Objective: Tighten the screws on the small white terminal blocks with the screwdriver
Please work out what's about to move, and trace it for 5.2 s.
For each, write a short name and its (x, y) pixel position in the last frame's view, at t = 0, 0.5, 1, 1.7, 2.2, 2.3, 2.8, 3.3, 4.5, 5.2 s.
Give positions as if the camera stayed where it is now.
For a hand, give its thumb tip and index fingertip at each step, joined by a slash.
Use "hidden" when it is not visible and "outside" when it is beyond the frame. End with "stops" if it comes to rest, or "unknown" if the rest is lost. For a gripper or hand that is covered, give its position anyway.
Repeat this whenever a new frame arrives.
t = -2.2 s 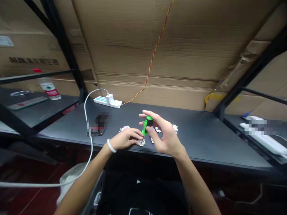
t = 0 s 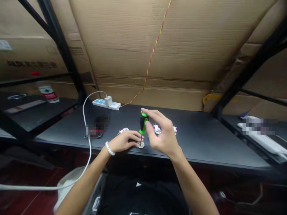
green and black screwdriver: (143, 127) (144, 127) (143, 127) (143, 127) (144, 128) (143, 127) (144, 127) (148, 123) (160, 121) (171, 121)
left hand: (141, 146)/(143, 147) (141, 146)/(143, 146) (141, 146)/(143, 146) (141, 146)/(143, 146) (141, 146)/(143, 146) (141, 146)/(143, 146) (141, 146)/(143, 146) (141, 146)/(143, 145) (140, 145)/(146, 144) (140, 144)/(147, 142)
right hand: (146, 123)/(138, 111) (141, 125)/(140, 115) (147, 124)/(138, 111) (147, 124)/(139, 112) (146, 124)/(139, 114) (141, 126)/(140, 114) (144, 122)/(141, 113) (152, 121)/(148, 108) (159, 119)/(165, 108) (170, 119)/(179, 109)

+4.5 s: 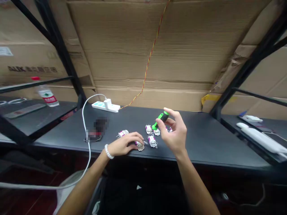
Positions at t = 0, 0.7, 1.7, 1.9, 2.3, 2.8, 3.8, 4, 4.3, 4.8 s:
green and black screwdriver: (158, 122) (169, 122) (182, 124) (182, 125) (182, 125) (179, 126) (157, 130) (156, 130) (155, 131) (145, 132)
white and purple terminal block: (140, 146) (140, 145) (144, 143) stops
white and purple terminal block: (123, 133) (123, 133) (123, 133) (123, 133) (123, 134) (128, 139) (136, 147) stops
left hand: (140, 147)/(145, 146) (140, 146)/(147, 144) (144, 147)/(152, 141) (146, 147)/(154, 139) (126, 142)/(132, 130) (130, 140)/(132, 139) (138, 152)/(141, 144) stops
right hand: (157, 121)/(163, 110) (168, 120)/(176, 110) (180, 123)/(189, 112) (179, 123)/(188, 112) (179, 123)/(189, 112) (176, 125)/(186, 113) (157, 131)/(164, 118) (156, 132)/(162, 118) (155, 132)/(162, 118) (147, 134)/(145, 118)

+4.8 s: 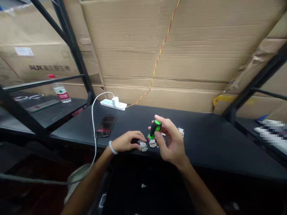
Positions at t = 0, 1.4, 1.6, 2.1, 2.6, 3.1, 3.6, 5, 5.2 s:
green and black screwdriver: (154, 131) (153, 129) (152, 128) (151, 127) (153, 128) (152, 128) stops
right hand: (156, 133)/(155, 117) (151, 124)/(150, 115) (155, 124)/(146, 110) (151, 124)/(149, 113) (149, 122)/(149, 115) (150, 125)/(144, 110) (156, 123)/(148, 109) (148, 125)/(150, 112) (156, 124)/(148, 109)

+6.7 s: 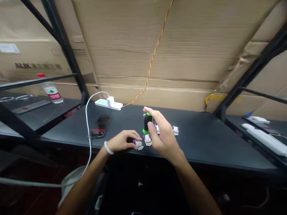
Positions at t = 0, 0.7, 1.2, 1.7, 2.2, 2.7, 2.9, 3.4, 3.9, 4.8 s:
green and black screwdriver: (147, 125) (149, 124) (156, 122) (168, 124) (170, 125) (170, 126) (170, 126) (169, 126) stops
left hand: (140, 151)/(142, 143) (140, 150)/(143, 143) (139, 149)/(143, 144) (138, 143)/(142, 145) (139, 142)/(139, 146) (138, 141)/(138, 146) (138, 141)/(138, 145) (136, 140)/(138, 147) (136, 141)/(139, 147) (140, 138)/(142, 139)
right hand: (149, 124)/(142, 110) (152, 121)/(147, 107) (158, 120)/(157, 104) (172, 124)/(172, 109) (173, 124)/(174, 111) (173, 124)/(173, 111) (173, 125)/(173, 111) (172, 126)/(172, 111) stops

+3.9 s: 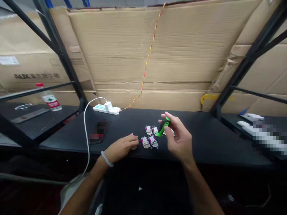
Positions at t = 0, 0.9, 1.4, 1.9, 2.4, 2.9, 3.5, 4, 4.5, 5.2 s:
green and black screwdriver: (162, 128) (161, 128) (151, 127) (141, 129) (140, 129) (136, 130) stops
left hand: (133, 144)/(137, 150) (138, 141)/(140, 142) (132, 147)/(137, 144) (132, 149)/(136, 140) (132, 148)/(135, 141) (132, 149)/(134, 143) stops
right hand: (165, 128)/(164, 114) (164, 128)/(164, 114) (152, 127)/(157, 116) (140, 129)/(145, 117) (138, 130)/(143, 118) (138, 130)/(132, 118) (138, 129)/(129, 117) (130, 127)/(127, 114) (130, 127)/(128, 117) (131, 127)/(130, 116)

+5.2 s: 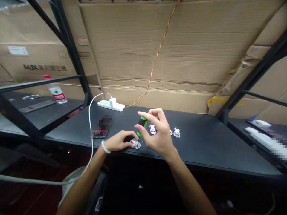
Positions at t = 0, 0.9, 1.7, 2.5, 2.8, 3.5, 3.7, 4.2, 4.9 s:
green and black screwdriver: (141, 128) (140, 126) (140, 126) (141, 125) (142, 127) (140, 127) (139, 126) (140, 127) (150, 122)
right hand: (139, 124)/(138, 114) (144, 122)/(135, 110) (143, 124)/(136, 111) (143, 123)/(135, 110) (142, 121)/(137, 113) (140, 123)/(136, 112) (140, 123)/(134, 111) (136, 126)/(136, 114) (149, 120)/(150, 108)

